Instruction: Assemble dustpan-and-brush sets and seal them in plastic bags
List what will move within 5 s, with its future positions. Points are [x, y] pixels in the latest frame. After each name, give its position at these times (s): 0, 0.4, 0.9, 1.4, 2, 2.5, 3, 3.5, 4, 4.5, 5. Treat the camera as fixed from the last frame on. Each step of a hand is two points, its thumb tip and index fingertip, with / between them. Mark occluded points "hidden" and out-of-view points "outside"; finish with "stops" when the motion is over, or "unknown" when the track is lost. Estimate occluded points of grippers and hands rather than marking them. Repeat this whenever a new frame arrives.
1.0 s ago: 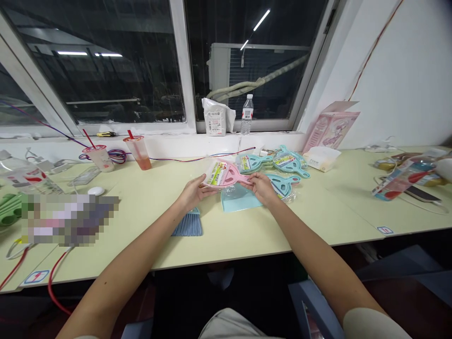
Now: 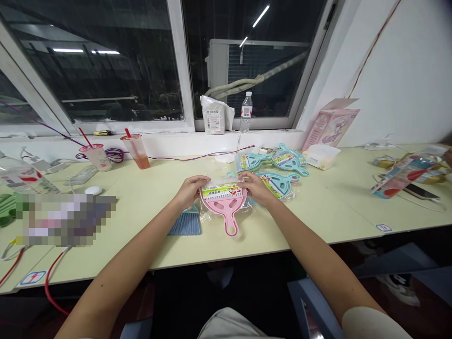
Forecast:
right hand: [238, 184]/[240, 179] [238, 181]/[242, 178] [245, 177]/[242, 176] [245, 178]/[244, 174] [245, 177]/[245, 174] [246, 176]/[246, 173] [246, 176]/[245, 173] [247, 174]/[244, 173] [241, 181]/[245, 176] [244, 179]/[246, 175] [222, 182]/[219, 185]

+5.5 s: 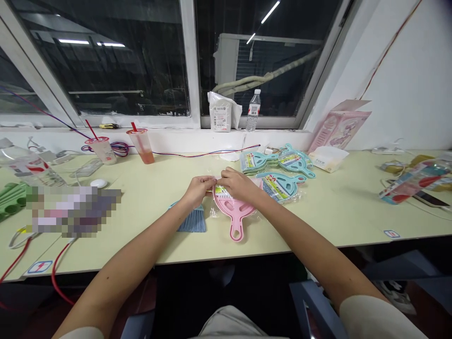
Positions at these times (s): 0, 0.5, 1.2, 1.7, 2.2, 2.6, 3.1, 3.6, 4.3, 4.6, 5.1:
pink dustpan-and-brush set in clear bag: [234, 204] [235, 203] [233, 197] [234, 190] [228, 176] [229, 174] [261, 168] [279, 184] [283, 184] stops
light blue dustpan: [257, 200] [257, 200] [257, 200] [257, 200] [257, 200] [257, 200] [257, 200] [257, 200] [257, 200] [249, 195] [238, 203]
small blue hand brush: [194, 218] [194, 218] [194, 218] [194, 218] [194, 218] [194, 218] [194, 218] [194, 218] [194, 218] [194, 218] [181, 216]
left hand: [220, 180]/[218, 184] [220, 180]/[219, 183] [216, 177]/[215, 179] [214, 174]/[213, 177] [208, 169]/[204, 170] [207, 170]/[205, 162] [223, 187]/[219, 174] [220, 188]/[223, 189] [218, 186]/[221, 187] [195, 187]/[196, 188] [179, 203]/[179, 203]
right hand: [223, 183]/[218, 187] [229, 184]/[225, 189] [251, 182]/[250, 189] [254, 175]/[253, 171] [237, 195]/[245, 200] [242, 192]/[246, 196] [276, 178]/[274, 177] [295, 181]/[288, 177] [296, 172]/[286, 163] [249, 180]/[245, 171] [247, 192]/[240, 181]

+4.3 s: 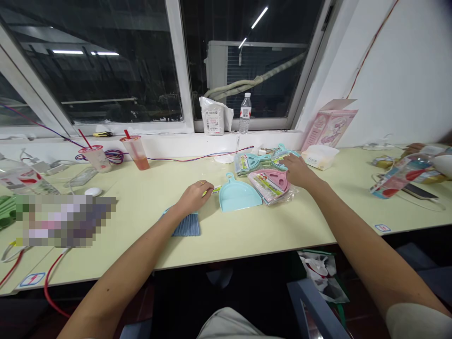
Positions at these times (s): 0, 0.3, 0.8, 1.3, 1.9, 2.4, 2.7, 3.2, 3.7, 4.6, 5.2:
light blue dustpan: [239, 196] [237, 196] [230, 204] [237, 213] [225, 219] [225, 223] [225, 219] [223, 212] [224, 209] [226, 204] [225, 203]
small blue hand brush: [187, 223] [187, 223] [173, 221] [218, 208] [225, 220] [225, 226] [226, 222] [224, 214] [225, 211] [227, 204] [227, 204]
yellow and white label card: [215, 190] [215, 190] [215, 190] [215, 190] [215, 190] [215, 190] [207, 198] [205, 193] [228, 213] [225, 214] [223, 215]
left hand: [211, 189]/[214, 190] [188, 191]/[190, 192] [174, 207]/[173, 208] [212, 190]/[214, 190] [222, 199]/[222, 202] [221, 204]/[216, 207] [201, 190]/[203, 191] [194, 190]/[194, 185] [214, 200]/[214, 196] [219, 210]/[224, 209] [219, 211]/[223, 209]
right hand: [288, 172]/[277, 163] [242, 181]/[238, 173] [241, 194]/[234, 183] [230, 192]/[228, 190] [226, 198]/[228, 195] [224, 203]/[226, 208] [227, 199]/[227, 204] [230, 199]/[225, 195] unknown

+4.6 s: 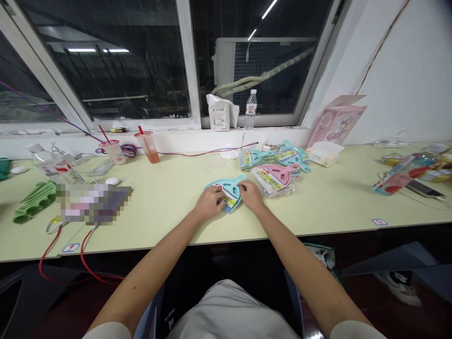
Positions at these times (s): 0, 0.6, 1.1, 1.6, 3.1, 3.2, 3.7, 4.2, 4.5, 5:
light blue dustpan: [229, 194] [228, 194] [226, 194] [226, 197] [227, 198] [227, 198] [230, 200] [232, 189] [231, 190] [236, 188]
yellow and white label card: [227, 197] [226, 198] [222, 195] [224, 200] [224, 201] [225, 201] [231, 202] [237, 186] [237, 188] [242, 186]
left hand: [223, 200]/[228, 199] [222, 200]/[226, 199] [206, 175]/[208, 171] unknown
right hand: [242, 188]/[236, 186] [242, 187]/[236, 186] [244, 185]/[238, 182] [242, 188]/[234, 185] [233, 207]/[230, 203] [234, 207]/[232, 204] [255, 201]/[257, 205] [252, 198]/[249, 203] [253, 196]/[250, 202] [244, 183]/[242, 183]

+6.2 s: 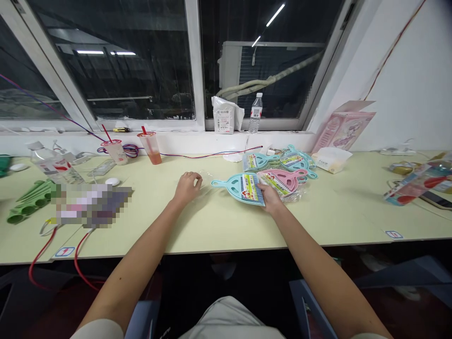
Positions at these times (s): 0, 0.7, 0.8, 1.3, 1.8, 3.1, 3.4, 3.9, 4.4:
light blue dustpan: [244, 188] [239, 192] [238, 192] [236, 192] [235, 195] [235, 197] [234, 194] [236, 190] [238, 191]
small blue hand brush: [243, 187] [237, 191] [236, 191] [234, 192] [234, 194] [235, 195] [233, 193] [235, 189] [237, 190]
yellow and white label card: [249, 187] [241, 191] [240, 191] [239, 192] [236, 194] [237, 193] [240, 191] stops
clear plastic bag: [198, 183] [199, 183] [198, 183] [205, 185] [210, 189] [220, 193] [223, 192] [226, 189] [229, 191]
left hand: [202, 181]/[203, 179] [207, 189]/[207, 191] [209, 188]/[208, 191] [219, 190]/[218, 194] [224, 193]/[222, 197] [232, 196]/[232, 189] [204, 180]/[202, 179] [210, 187]/[209, 184] [214, 193]/[216, 185]
right hand: [256, 186]/[251, 182] [250, 188]/[246, 184] [249, 188]/[246, 185] [247, 188]/[243, 185] [243, 190]/[241, 188] [240, 194]/[243, 185] [243, 191]/[246, 184] [246, 189]/[250, 180] [248, 189]/[250, 176]

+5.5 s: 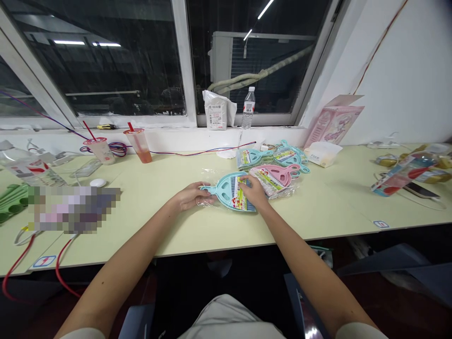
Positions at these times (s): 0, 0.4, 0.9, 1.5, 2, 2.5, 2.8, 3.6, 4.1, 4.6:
light blue dustpan: [234, 191] [234, 191] [235, 186] [234, 187] [234, 187] [228, 187] [226, 186] [220, 185] [221, 203] [218, 199]
small blue hand brush: [232, 190] [232, 190] [234, 185] [233, 186] [232, 186] [226, 186] [225, 185] [218, 184] [220, 203] [217, 200]
yellow and white label card: [239, 192] [239, 192] [241, 186] [239, 188] [240, 188] [232, 188] [230, 187] [224, 186] [227, 201] [218, 192]
clear plastic bag: [225, 191] [225, 191] [227, 188] [228, 189] [228, 188] [223, 188] [222, 187] [220, 187] [223, 204] [218, 198]
left hand: [212, 194]/[211, 185] [212, 193]/[211, 184] [206, 178]/[211, 184] [212, 186]/[203, 178] [206, 184]/[204, 183] [201, 181]/[202, 183] [198, 180]/[199, 181] [195, 178]/[195, 180] [191, 213]/[189, 209] [197, 179]/[196, 176]
right hand: [241, 185]/[239, 180] [241, 184]/[240, 176] [249, 181]/[251, 176] [247, 181]/[250, 177] [247, 181]/[251, 179] [247, 179]/[248, 176] [242, 181]/[239, 182] [243, 185]/[244, 180] [239, 189]/[235, 184] [218, 179]/[212, 180]

